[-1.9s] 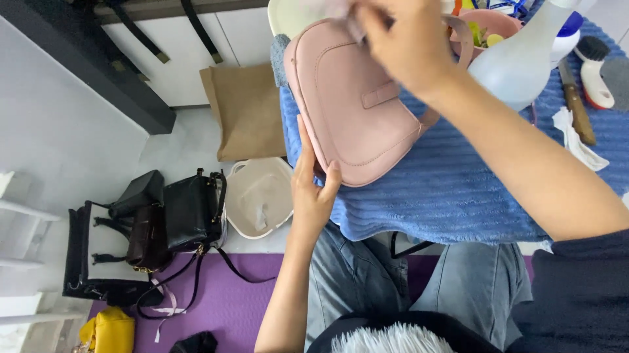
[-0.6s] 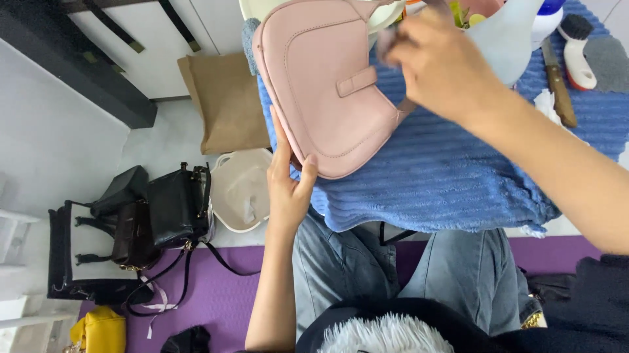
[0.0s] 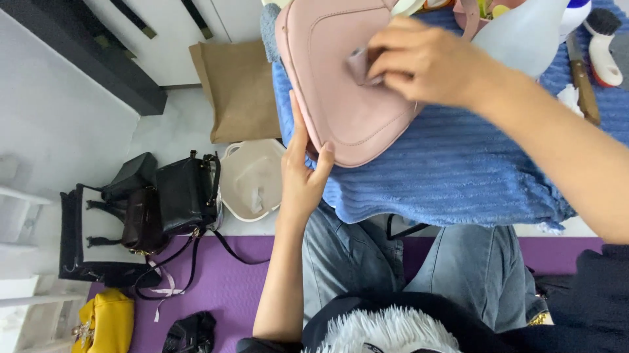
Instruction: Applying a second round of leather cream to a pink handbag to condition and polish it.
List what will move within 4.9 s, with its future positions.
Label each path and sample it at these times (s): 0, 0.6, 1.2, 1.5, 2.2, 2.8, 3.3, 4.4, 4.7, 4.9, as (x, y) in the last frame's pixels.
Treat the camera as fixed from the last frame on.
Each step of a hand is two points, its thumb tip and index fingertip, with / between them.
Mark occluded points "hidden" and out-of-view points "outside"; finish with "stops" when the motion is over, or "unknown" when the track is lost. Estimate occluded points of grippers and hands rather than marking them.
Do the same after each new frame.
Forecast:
pink leather handbag: (342, 78) (343, 77) (345, 75) (345, 72) (341, 59) stops
small pink cloth: (361, 67) (319, 2) (392, 160) (492, 112) (497, 127) (503, 155) (476, 164) (459, 196) (452, 194) (480, 176)
left hand: (329, 142)/(294, 96) (328, 143)/(291, 96) (332, 142)/(290, 90) (331, 141)/(291, 93) (343, 151)/(296, 93) (464, 158)/(471, 138) (515, 143)/(504, 138) (427, 240)/(407, 209) (421, 194)/(410, 177) (416, 174)/(411, 178)
right hand: (382, 65)/(375, 74) (349, 2)/(321, 5) (410, 151)/(395, 168) (527, 115)/(506, 114) (508, 132)/(505, 128) (522, 128)/(501, 147) (468, 171)/(495, 135) (499, 220)/(488, 208) (489, 180)/(489, 179) (538, 146)/(537, 145)

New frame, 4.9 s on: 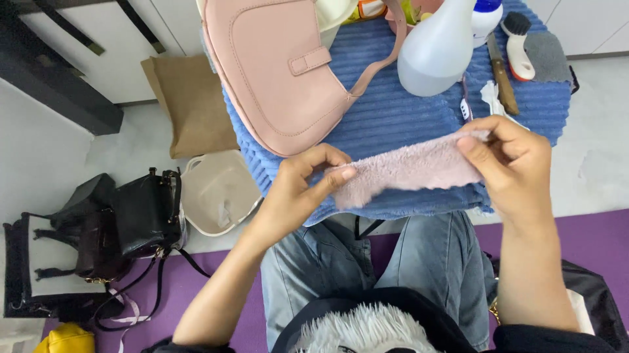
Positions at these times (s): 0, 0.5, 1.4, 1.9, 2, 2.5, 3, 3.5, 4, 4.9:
small pink cloth: (411, 168) (347, 163) (336, 152) (512, 120) (572, 107) (540, 100) stops
pink and white toothbrush: (466, 106) (466, 106) (466, 106) (466, 106) (466, 106) (466, 106) (466, 106) (474, 110) (543, 59) (498, 86)
left hand: (352, 170)/(349, 174) (324, 142)/(326, 164) (333, 168)/(334, 143) (304, 180)/(293, 154) (274, 191)/(266, 166) (188, 216)/(174, 199) (191, 218)/(182, 200) (193, 214)/(183, 195) (183, 223)/(170, 204) (201, 219)/(190, 196)
right hand: (460, 136)/(460, 136) (335, 187)/(343, 166) (347, 164)/(337, 171) (530, 123)/(549, 106) (585, 109)/(586, 133) (550, 112)/(542, 118) (542, 19)/outside (465, 109)/(481, 125) (540, 75)/(528, 82) (482, 93)/(496, 66)

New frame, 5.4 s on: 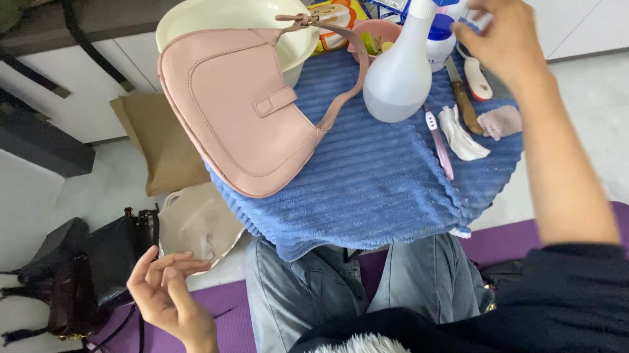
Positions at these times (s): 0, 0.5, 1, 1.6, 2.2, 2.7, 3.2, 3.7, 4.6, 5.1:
white cream jar: (441, 49) (445, 61) (451, 62) (386, 150) (352, 181) (356, 187) (367, 186) (363, 182) (360, 196) (363, 201)
blue jar lid: (441, 26) (447, 41) (465, 48) (426, 148) (363, 171) (365, 172) (372, 171) (387, 128) (383, 168) (383, 168)
left hand: (170, 270)/(154, 252) (171, 265)/(159, 248) (240, 258)/(236, 234) (380, 217)/(322, 141) (384, 203)/(358, 148) (388, 205)/(361, 155) (390, 209)/(358, 154) (386, 208)/(353, 154) (375, 234)/(364, 165) (375, 239)/(366, 171)
right hand: (454, 24)/(463, 13) (427, 57)/(423, 26) (460, 74)/(456, 29) (437, 190)/(415, 121) (345, 191)/(358, 155) (349, 192)/(354, 161) (397, 106)/(394, 78) (382, 138)/(369, 131) (388, 222)/(367, 175) (477, 180)/(463, 204)

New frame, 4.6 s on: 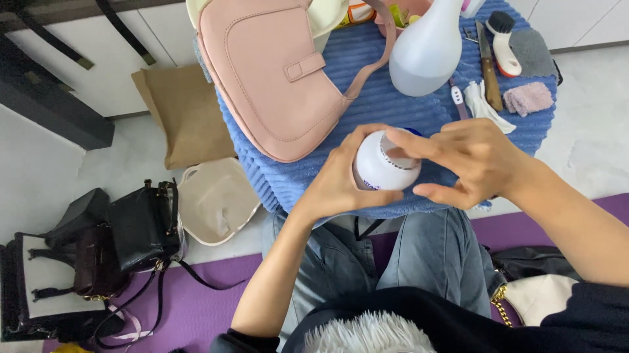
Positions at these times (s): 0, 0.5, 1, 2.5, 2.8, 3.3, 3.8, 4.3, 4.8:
pink leather handbag: (270, 74) (270, 74) (270, 74) (220, 101) (268, 98) (274, 99) (280, 102) stops
white cream jar: (385, 164) (387, 168) (405, 93) (379, 91) stops
left hand: (401, 198)/(391, 131) (401, 202)/(393, 137) (423, 121)/(389, 72) (183, 145)/(168, 127) (222, 123)/(224, 97) (232, 121)/(231, 100) (236, 119)/(234, 97) (237, 115)/(240, 93) (233, 113)/(241, 91)
right hand: (414, 187)/(396, 138) (514, 136)/(495, 164) (584, 146)/(547, 105) (400, 186)/(399, 155) (356, 179)/(351, 152) (344, 221)/(333, 169) (356, 203)/(343, 140) (363, 183)/(369, 109) (356, 161)/(369, 100)

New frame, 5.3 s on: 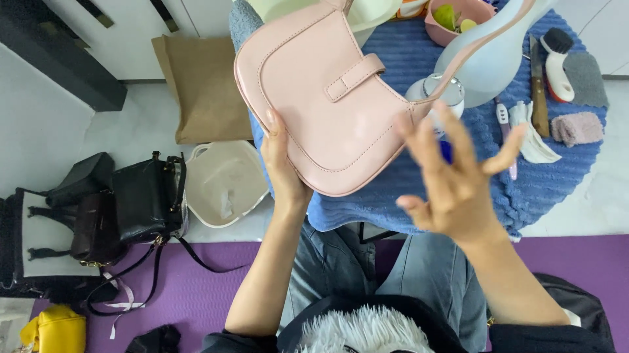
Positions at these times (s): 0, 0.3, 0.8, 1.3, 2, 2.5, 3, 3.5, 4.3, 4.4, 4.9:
left hand: (271, 112)/(283, 87) (269, 116)/(277, 87) (275, 119)/(273, 89) (272, 118)/(270, 89) (270, 122)/(272, 91) (266, 126)/(272, 96) (266, 120)/(274, 92) (263, 121)/(275, 92) (263, 124)/(276, 93) (264, 123)/(274, 92) (262, 124)/(269, 91)
right hand: (401, 200)/(413, 119) (399, 220)/(380, 156) (409, 190)/(429, 118) (395, 201)/(401, 128) (385, 228)/(365, 177) (391, 223)/(376, 160) (401, 207)/(407, 132) (399, 203)/(422, 125) (370, 252)/(350, 191) (390, 191)/(411, 136) (395, 183)/(415, 115)

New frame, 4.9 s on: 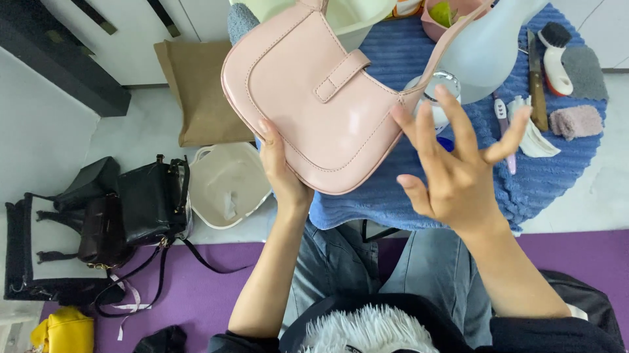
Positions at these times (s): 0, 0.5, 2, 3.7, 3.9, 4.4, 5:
pink leather handbag: (310, 102) (291, 110) (274, 123) (300, 126) (298, 131) (284, 156) (271, 168)
left hand: (262, 123)/(269, 91) (258, 146)/(260, 114) (264, 173)/(236, 137) (290, 182)/(265, 142) (313, 189)/(271, 152) (340, 215)/(295, 185) (333, 226)/(288, 195)
right hand: (394, 178)/(412, 111) (449, 112)/(476, 61) (394, 243)/(371, 184) (416, 236)/(453, 175) (364, 272)/(386, 222) (403, 238)/(406, 165) (397, 260)/(397, 228)

